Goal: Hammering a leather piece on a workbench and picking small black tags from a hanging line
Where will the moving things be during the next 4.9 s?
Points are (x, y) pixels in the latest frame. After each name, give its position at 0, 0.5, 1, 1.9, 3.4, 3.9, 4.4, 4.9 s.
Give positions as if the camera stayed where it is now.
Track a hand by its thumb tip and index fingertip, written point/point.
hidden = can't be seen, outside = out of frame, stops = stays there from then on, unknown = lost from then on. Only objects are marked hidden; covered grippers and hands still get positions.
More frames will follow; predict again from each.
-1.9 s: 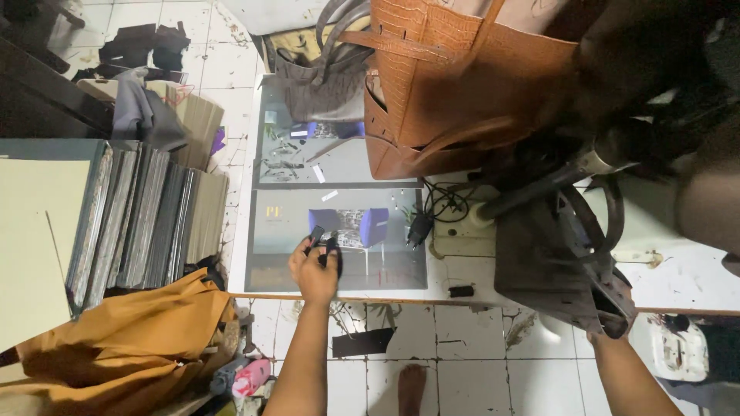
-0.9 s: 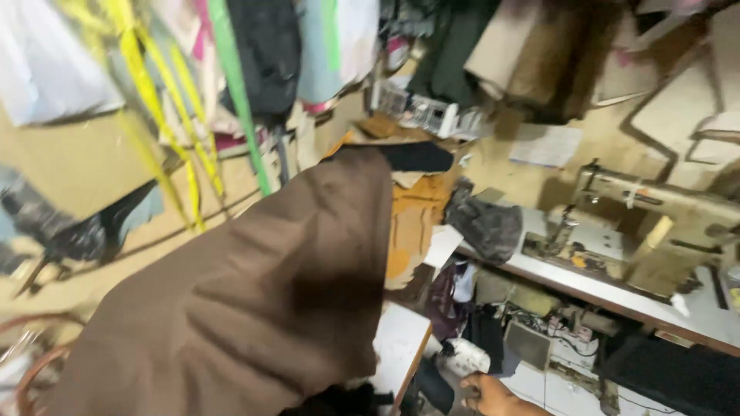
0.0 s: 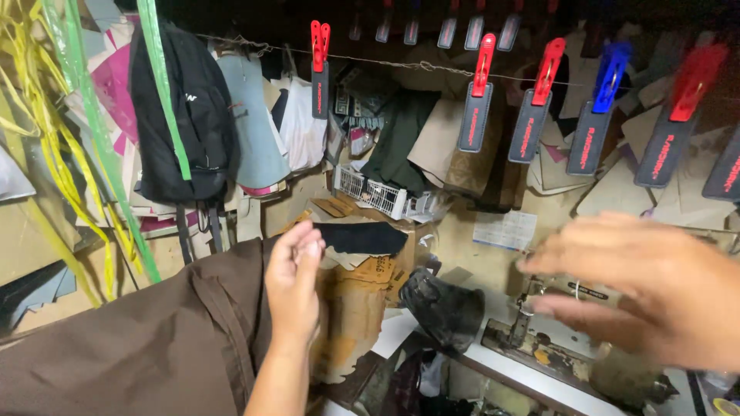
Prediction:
bunch of small black tags: (320, 91) (320, 91) (328, 101) (471, 136) (510, 134) (491, 160) (510, 171) (557, 150)
left hand: (312, 246)/(306, 226) (300, 101)/(311, 95) (324, 115)/(327, 113) (468, 152)/(464, 145) (513, 152)/(516, 143) (491, 171)/(497, 162) (510, 183)/(517, 171) (568, 162)/(569, 144)
right hand: (540, 314)/(517, 280) (315, 38)/outside (308, 55)/(321, 49) (471, 69)/(477, 59) (520, 80)/(520, 57) (526, 83)/(530, 31) (583, 74)/(579, 31) (581, 82)/(580, 70)

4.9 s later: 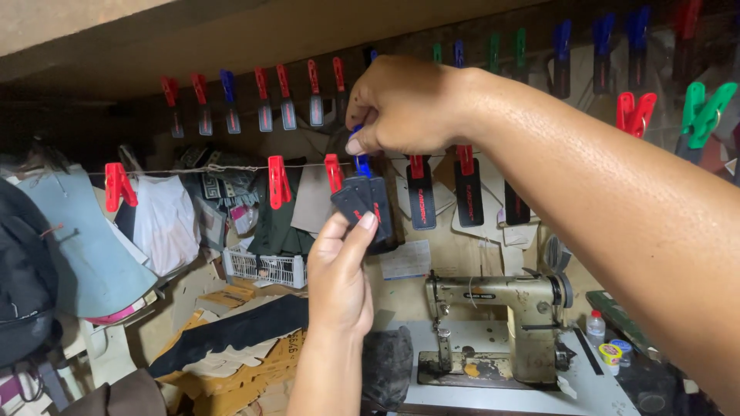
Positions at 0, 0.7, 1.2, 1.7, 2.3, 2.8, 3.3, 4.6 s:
bunch of small black tags: (363, 208) (405, 218) (409, 217) (474, 210) (425, 237) (393, 305) outside hidden
left hand: (369, 218)/(370, 201) (414, 233)/(411, 217) (417, 233)/(412, 214) (484, 227)/(478, 211) (423, 252)/(420, 231) (379, 338)/(379, 309) outside unknown
right hand: (353, 151)/(355, 140) (386, 127)/(400, 122) (403, 135)/(406, 129) (454, 130)/(446, 112) (456, 131)/(472, 134) (445, 120)/(532, 108) (398, 410)/(390, 315) unknown

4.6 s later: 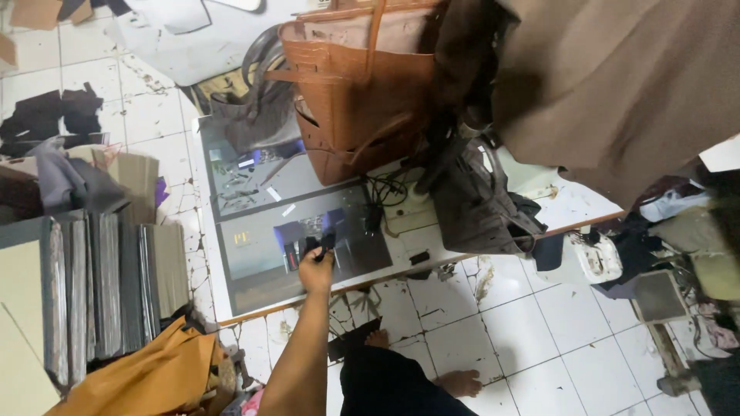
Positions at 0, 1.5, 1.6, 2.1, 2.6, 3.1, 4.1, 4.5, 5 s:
left hand: (331, 250)/(325, 247) outside unknown

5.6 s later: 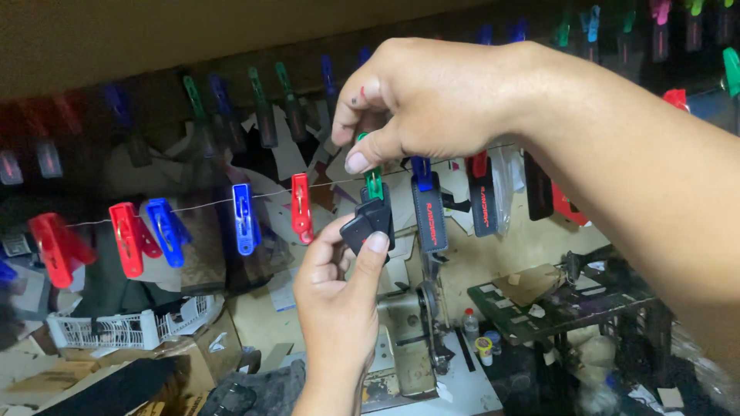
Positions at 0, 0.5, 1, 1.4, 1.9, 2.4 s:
bunch of small black tags: (369, 228) (382, 248) (462, 214) (462, 219) (385, 370) outside
left hand: (380, 239)/(364, 220) (378, 263)/(377, 244) (447, 236)/(434, 209) (446, 243)/(428, 221) (383, 383)/(374, 368) outside
right hand: (354, 169)/(343, 148) (367, 183)/(333, 101) (417, 155)/(396, 126) (425, 157)/(396, 128) (514, 155)/(477, 188) outside

